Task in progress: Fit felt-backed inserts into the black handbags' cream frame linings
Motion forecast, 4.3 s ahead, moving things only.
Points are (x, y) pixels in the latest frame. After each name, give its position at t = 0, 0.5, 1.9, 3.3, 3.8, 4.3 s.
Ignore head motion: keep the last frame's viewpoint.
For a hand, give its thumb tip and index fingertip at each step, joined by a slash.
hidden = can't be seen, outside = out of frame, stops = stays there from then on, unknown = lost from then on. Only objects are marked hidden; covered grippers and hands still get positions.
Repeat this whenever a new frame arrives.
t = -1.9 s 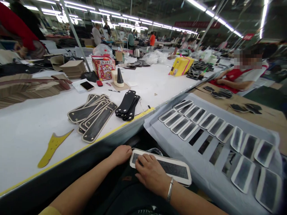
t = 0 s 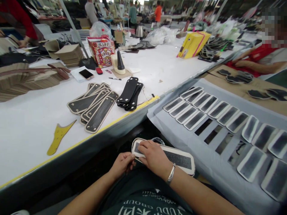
grey felt insert with cream border: (165, 156) (167, 158) (159, 158) hidden hidden (158, 157)
left hand: (134, 154)/(133, 165) (140, 146)/(134, 146) (177, 179)/(184, 165) unknown
right hand: (140, 158)/(139, 152) (141, 159)/(138, 152) (201, 169)/(201, 169) unknown

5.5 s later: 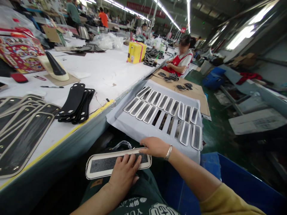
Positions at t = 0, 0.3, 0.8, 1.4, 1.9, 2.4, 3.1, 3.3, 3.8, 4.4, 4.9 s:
grey felt insert with cream border: (118, 162) (117, 163) (118, 163) (118, 162) (118, 163) (118, 163) (120, 162) (117, 162) (122, 161) (122, 159) (122, 158)
black handbag with cream lining: (119, 161) (118, 162) (119, 162) (119, 161) (118, 162) (118, 162) (120, 162) (118, 161) (120, 169) (121, 168) (121, 165)
left hand: (138, 177)/(141, 157) (138, 178)/(141, 157) (137, 178)/(141, 157) (138, 178)/(141, 156) (136, 179)/(141, 157) (136, 178)/(141, 157) (137, 176)/(140, 157) (137, 177)/(140, 156) (96, 160)/(92, 158) (86, 159)/(86, 170) (86, 163)/(82, 170)
right hand: (141, 151)/(143, 146) (141, 149)/(145, 151) (145, 149)/(146, 150) (147, 149)/(147, 148) (145, 155)/(145, 155) (148, 154)/(147, 145) (147, 159)/(154, 168) (146, 158)/(153, 167) (145, 154)/(151, 164) stops

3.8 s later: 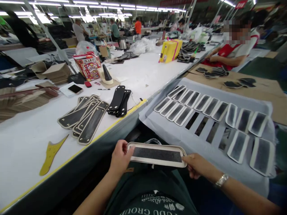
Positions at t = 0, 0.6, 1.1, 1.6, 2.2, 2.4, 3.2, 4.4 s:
left hand: (136, 148)/(132, 146) (127, 146)/(126, 155) (127, 149)/(124, 154) (125, 146)/(129, 155) (131, 150)/(125, 158) (132, 151)/(125, 158) (131, 154)/(126, 159) (125, 141)/(128, 148)

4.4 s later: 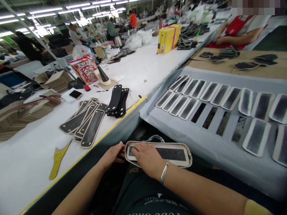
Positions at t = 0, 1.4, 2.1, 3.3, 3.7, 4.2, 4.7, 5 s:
left hand: (122, 142)/(127, 150) (129, 154)/(129, 146) (129, 153)/(127, 146) (128, 152)/(130, 157) (128, 148)/(130, 152) (132, 154)/(130, 146) (137, 158)/(135, 146) (152, 174)/(153, 155)
right hand: (135, 159)/(133, 152) (157, 164)/(153, 148) (156, 163)/(150, 149) (157, 159)/(150, 150) (157, 159)/(150, 150) (157, 160)/(150, 150) (157, 162)/(150, 150) (158, 163)/(151, 148)

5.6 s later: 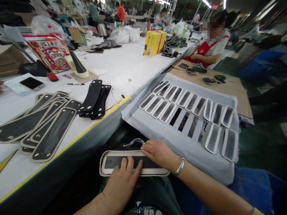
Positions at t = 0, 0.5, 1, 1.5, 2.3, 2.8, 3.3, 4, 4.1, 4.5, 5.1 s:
black handbag with cream lining: (135, 158) (135, 153) (136, 154) (136, 151) (136, 149) (136, 150) (135, 150) (135, 149) stops
left hand: (137, 182)/(142, 160) (134, 175)/(142, 163) (133, 173)/(142, 164) (135, 170)/(142, 162) (138, 167)/(142, 161) (137, 169)/(142, 164) (137, 167)/(142, 161) (137, 164)/(142, 159) (137, 166)/(142, 160) (137, 166)/(142, 160) (135, 164)/(140, 159)

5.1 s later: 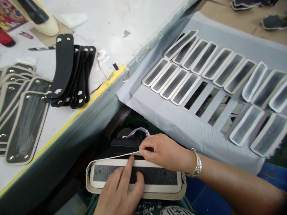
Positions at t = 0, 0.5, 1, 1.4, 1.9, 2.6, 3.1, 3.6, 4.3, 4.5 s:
grey felt insert with cream border: (135, 176) (135, 178) (134, 178) (134, 177) (133, 178) (131, 182) (130, 183) (130, 181) (127, 183) (125, 181)
black handbag with cream lining: (134, 158) (134, 160) (133, 160) (133, 160) (132, 161) (131, 165) (129, 168) (127, 170) (126, 173) (123, 177)
left hand: (130, 182)/(138, 175) (127, 185)/(137, 174) (128, 187)/(136, 176) (129, 188)/(136, 177) (128, 193)/(136, 178) (128, 197)/(136, 180) (125, 197)/(135, 181) (123, 194)/(135, 180) (123, 194)/(134, 180) (125, 192)/(138, 180)
right hand: (142, 151)/(140, 156) (141, 155)/(140, 159) (141, 157)/(143, 162) (140, 157)/(140, 161) (137, 161)/(141, 164) (136, 163)/(141, 165) (132, 166)/(138, 167) (135, 164)/(136, 169) (131, 171)/(133, 170) (149, 165)/(147, 165)

